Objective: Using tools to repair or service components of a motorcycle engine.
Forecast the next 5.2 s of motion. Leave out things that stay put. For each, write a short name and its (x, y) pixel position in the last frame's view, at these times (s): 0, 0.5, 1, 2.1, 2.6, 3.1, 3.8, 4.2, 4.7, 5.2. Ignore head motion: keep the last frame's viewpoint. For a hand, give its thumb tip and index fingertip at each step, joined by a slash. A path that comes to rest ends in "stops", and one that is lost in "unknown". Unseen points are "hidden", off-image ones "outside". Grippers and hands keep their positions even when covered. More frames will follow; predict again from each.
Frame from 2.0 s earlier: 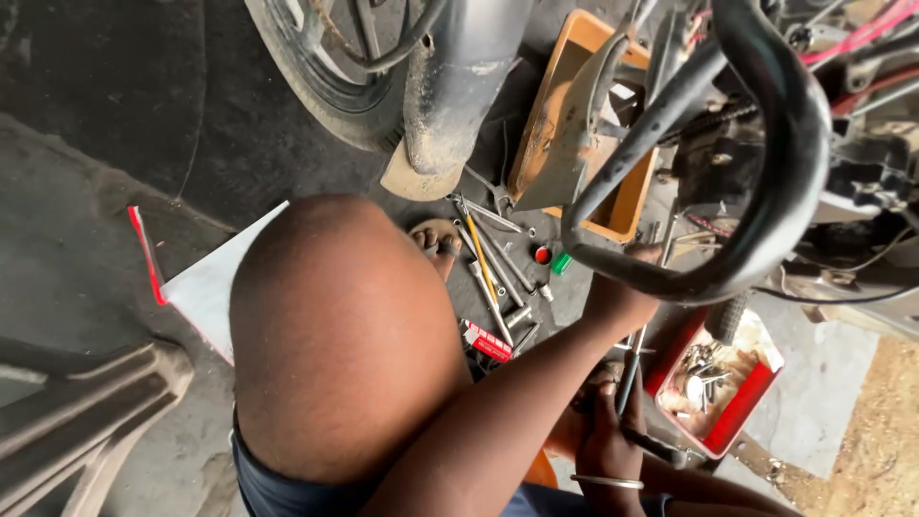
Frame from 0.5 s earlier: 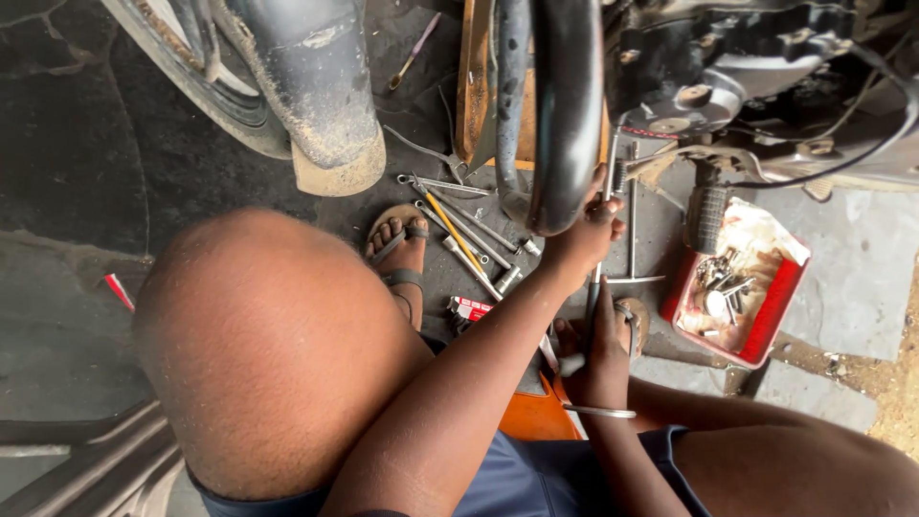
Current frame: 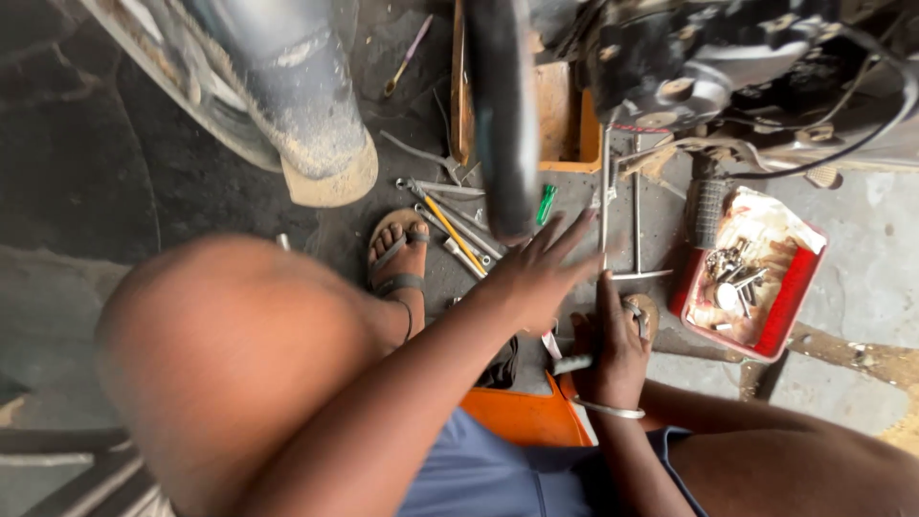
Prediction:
T-handle socket wrench with dark grip: (603, 244) (600, 241) (607, 244) (604, 268) (613, 178) (629, 170) (591, 202) (592, 264) (620, 245) (677, 247)
left hand: (560, 311)/(611, 231) (618, 384)/(635, 347) (631, 374)/(636, 354) (618, 237)/(611, 215) (620, 218)/(620, 210) (612, 235)/(616, 218) (608, 231)/(608, 236) (537, 394)/(621, 319) (672, 402)/(673, 362) (678, 380)/(700, 339)
right hand: (581, 325)/(615, 276) (588, 316)/(604, 287) (611, 362)/(606, 339) (581, 338)/(606, 297) (602, 337)/(631, 291) (627, 337)/(659, 296) (548, 358)/(594, 298) (564, 366)/(598, 315) (571, 344)/(573, 339) (608, 334)/(622, 312)

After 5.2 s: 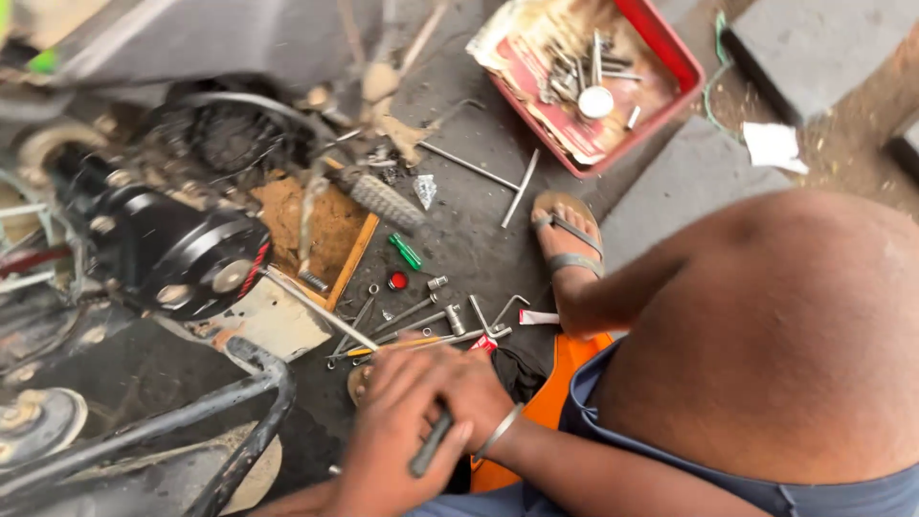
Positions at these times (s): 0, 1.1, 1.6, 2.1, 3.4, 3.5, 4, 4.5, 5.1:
T-handle socket wrench with dark grip: (355, 335) (372, 307) (374, 294) (369, 276) (369, 293) (370, 293) (368, 297) (368, 291) (355, 277)
left hand: (452, 441)/(437, 378) (344, 300)/(324, 276) (414, 378)/(367, 307) (460, 387)/(468, 342) (329, 290)/(326, 262) (332, 291)/(329, 261) (341, 307)/(327, 272) (481, 414)/(437, 324) (474, 377)/(462, 311)
right hand: (426, 415)/(417, 383) (439, 369)/(405, 320) (434, 358)/(398, 314) (429, 366)/(436, 343) (420, 369)/(417, 313) (421, 368)/(416, 311) (420, 368)/(417, 313) (441, 375)/(427, 325) (442, 363)/(450, 352)

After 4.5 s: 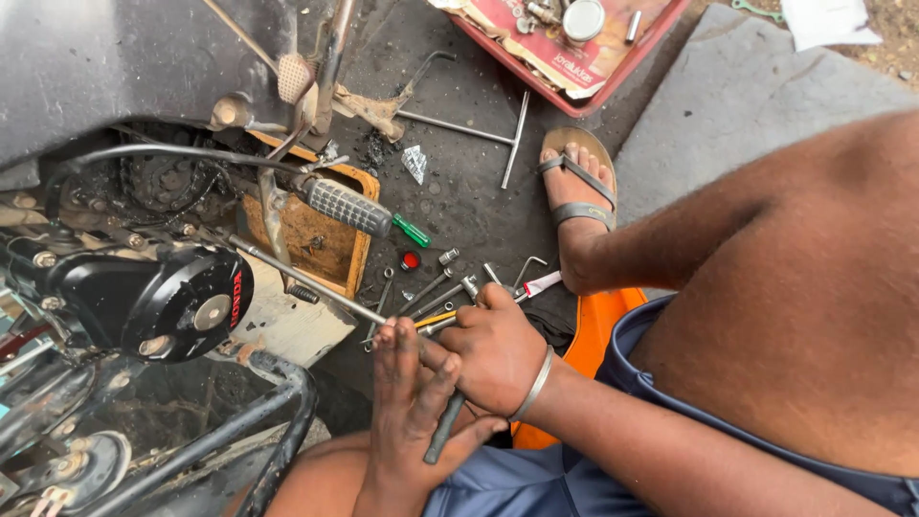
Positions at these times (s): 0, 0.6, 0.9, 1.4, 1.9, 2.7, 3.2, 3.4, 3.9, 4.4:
T-handle socket wrench with dark grip: (352, 306) (334, 293) (339, 296) (369, 317) (352, 331) (344, 323) (323, 317) (322, 315) (339, 364) (321, 398)
left hand: (497, 423)/(432, 335) (478, 400)/(459, 316) (492, 387)/(465, 315) (353, 336)/(319, 293) (325, 322)/(294, 279) (420, 389)/(329, 327) (472, 428)/(478, 359) (467, 411)/(475, 351) (387, 466)/(274, 374) (293, 391)/(259, 335)
right hand: (450, 381)/(426, 329) (449, 367)/(457, 354) (448, 379)/(454, 357) (446, 385)/(412, 333) (448, 404)/(397, 351) (434, 392)/(396, 330) (443, 419)/(413, 375) (439, 413)/(416, 370) (413, 429)/(393, 369) (433, 484)/(374, 426)

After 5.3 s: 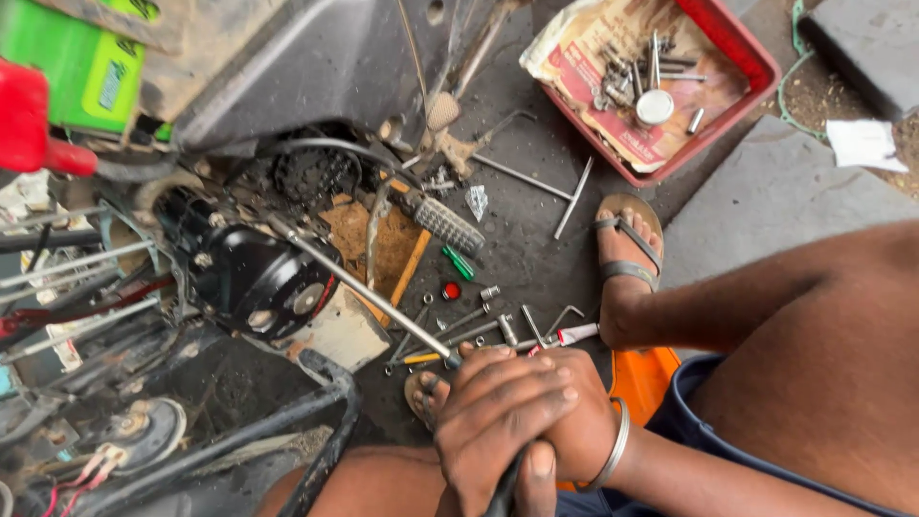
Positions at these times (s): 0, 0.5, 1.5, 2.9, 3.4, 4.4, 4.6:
T-handle socket wrench with dark grip: (405, 322) (441, 343) (404, 343) (400, 366) (410, 342) (429, 345) (395, 399)
left hand: (545, 454)/(566, 394) (478, 489)/(435, 359) (403, 414)/(327, 330) (354, 403)/(301, 321) (480, 449)/(414, 388) (381, 441)/(282, 385) (333, 386)/(320, 341)
right hand: (505, 444)/(500, 412) (515, 430)/(497, 374) (533, 432)/(473, 370) (546, 455)/(482, 393) (554, 428)/(474, 374) (560, 426)/(499, 375) (534, 465)/(467, 433)

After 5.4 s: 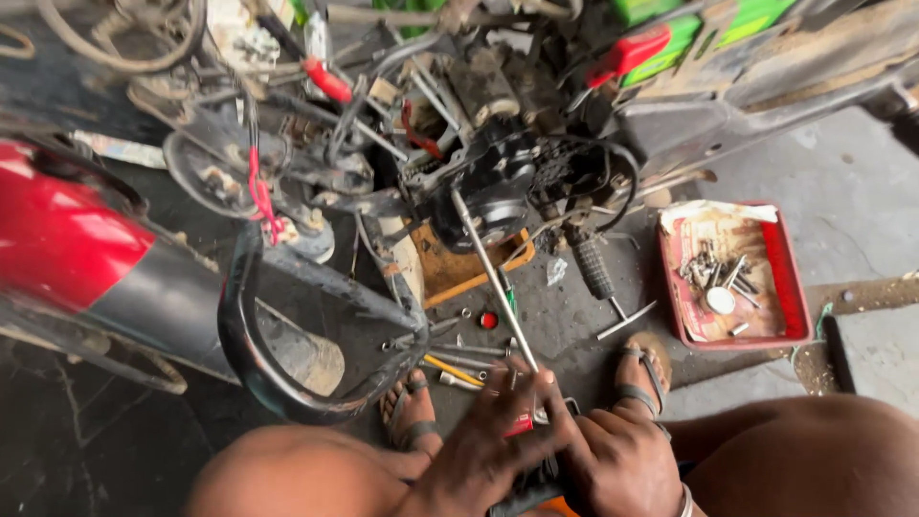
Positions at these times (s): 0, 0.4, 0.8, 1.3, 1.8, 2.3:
T-handle socket wrench with dark grip: (514, 325) (518, 314) (512, 309) (555, 351) (593, 340) (559, 324)
left hand: (544, 469)/(561, 399) (560, 444)/(579, 410) (572, 436)/(584, 415) (572, 479)/(532, 359) (521, 336)/(502, 319) (517, 327)/(508, 312)
right hand: (565, 446)/(556, 392) (573, 442)/(566, 406) (570, 410)/(569, 395) (619, 474)/(611, 406) (601, 401)/(600, 392) (562, 389)/(554, 383)

